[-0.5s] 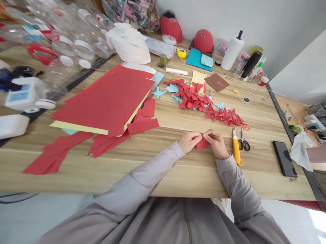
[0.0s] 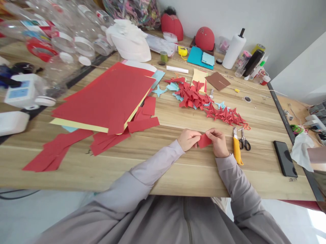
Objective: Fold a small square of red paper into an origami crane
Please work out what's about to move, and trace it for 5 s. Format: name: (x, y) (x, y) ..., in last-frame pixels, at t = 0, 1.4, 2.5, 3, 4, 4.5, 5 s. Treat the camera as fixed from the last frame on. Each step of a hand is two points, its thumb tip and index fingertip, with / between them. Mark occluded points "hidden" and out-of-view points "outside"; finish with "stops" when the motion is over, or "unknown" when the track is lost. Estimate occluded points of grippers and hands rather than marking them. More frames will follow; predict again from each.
small red paper square: (204, 140) (197, 137) (201, 143) (204, 140) (205, 141) (202, 137) (198, 139)
left hand: (200, 137)/(201, 144) (197, 130)/(198, 130) (202, 138)/(202, 142) (201, 136)/(200, 143) (204, 137)/(203, 139) (203, 133)/(200, 137) (201, 131)/(201, 132)

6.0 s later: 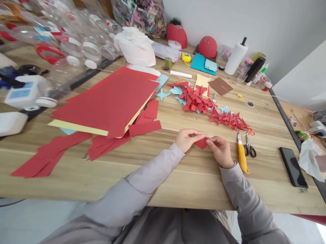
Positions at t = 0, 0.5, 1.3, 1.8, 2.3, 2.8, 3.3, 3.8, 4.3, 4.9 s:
small red paper square: (201, 143) (204, 141) (208, 141) (208, 137) (208, 139) (208, 135) (205, 138) (207, 143) (205, 130) (206, 129)
left hand: (206, 137)/(204, 136) (208, 140)/(204, 140) (213, 146)/(208, 144) (212, 143)/(207, 143) (208, 146)/(205, 141) (209, 142)/(203, 138) (207, 137)/(197, 136) (207, 143)/(210, 140) (204, 135)/(204, 127) (205, 135)/(204, 132)
right hand: (207, 141)/(207, 144) (209, 139)/(208, 143) (213, 137)/(212, 138) (213, 136)/(211, 140) (211, 138)/(209, 141) (216, 136)/(211, 144) (210, 141)/(208, 139) (216, 135)/(213, 134) (205, 145)/(206, 136) (210, 139)/(210, 139)

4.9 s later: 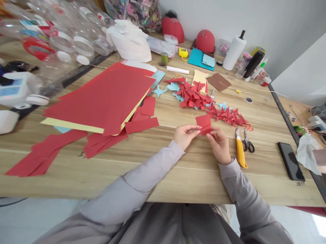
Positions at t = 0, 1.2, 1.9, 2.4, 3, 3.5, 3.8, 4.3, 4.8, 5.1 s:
left hand: (203, 131)/(202, 128) (206, 135)/(205, 131) (206, 134)/(202, 127) (205, 134)/(198, 122) (205, 133)/(199, 123) (204, 133)/(199, 123) (205, 134)/(199, 124) (206, 136)/(201, 126) stops

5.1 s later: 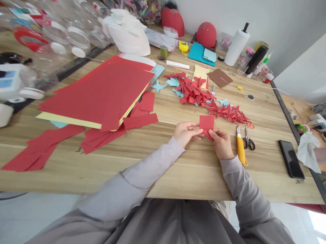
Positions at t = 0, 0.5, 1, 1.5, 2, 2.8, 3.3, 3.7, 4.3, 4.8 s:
small red paper square: (207, 125) (204, 127) (204, 126) (203, 125) (204, 125) (199, 119) (205, 126) (203, 124) (202, 121) (209, 125)
left hand: (205, 131)/(201, 126) (207, 133)/(202, 139) (208, 131)/(202, 138) (208, 133)/(203, 137) (207, 134)/(200, 138) (201, 126)/(193, 131) (208, 134)/(199, 136) (206, 132)/(192, 133) (203, 125)/(193, 130) (209, 132)/(201, 135)
right hand: (210, 131)/(209, 132) (208, 133)/(208, 135) (204, 135)/(205, 137) (204, 135)/(205, 139) (204, 134)/(205, 139) (212, 128)/(209, 134) (204, 136)/(205, 137) (204, 137)/(212, 140) (206, 134)/(214, 140) (205, 135)/(204, 137)

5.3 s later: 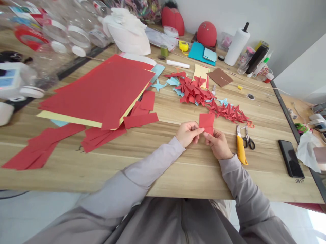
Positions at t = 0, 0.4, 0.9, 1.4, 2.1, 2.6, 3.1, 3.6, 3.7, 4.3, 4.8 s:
small red paper square: (207, 123) (202, 118) (202, 120) (205, 123) (204, 131) (202, 127) (205, 122) (202, 129) (203, 130) (201, 125) (204, 128)
left hand: (207, 129)/(199, 133) (202, 123)/(194, 129) (203, 125)/(196, 131) (202, 133)/(205, 129) (204, 134)/(204, 135) (199, 129)/(200, 130) (194, 124)/(197, 125) (201, 131)/(203, 132) (199, 129)/(202, 130) (200, 121)/(199, 122) (204, 126)/(202, 125)
right hand: (204, 134)/(207, 137) (208, 132)/(213, 137) (205, 134)/(210, 125) (209, 133)/(204, 129) (207, 134)/(202, 132) (210, 132)/(206, 134) (215, 130)/(211, 129) (207, 136)/(201, 134) (209, 135)/(204, 133) (212, 132)/(208, 125) (204, 138)/(201, 135)

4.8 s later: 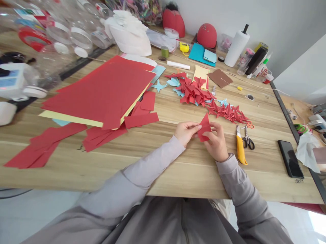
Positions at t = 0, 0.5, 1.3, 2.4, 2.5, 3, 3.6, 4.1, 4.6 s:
left hand: (204, 126)/(202, 125) (207, 130)/(204, 129) (207, 132)/(207, 135) (206, 134)/(204, 135) (205, 134)/(204, 135) (210, 134)/(206, 140) (206, 133)/(203, 139) stops
right hand: (204, 138)/(201, 135) (208, 131)/(210, 131) (208, 131)/(209, 131) (209, 130)/(211, 130) (209, 131)/(210, 130) (208, 133)/(209, 132) (205, 132)/(206, 137) (210, 130)/(212, 134) (207, 132)/(206, 135)

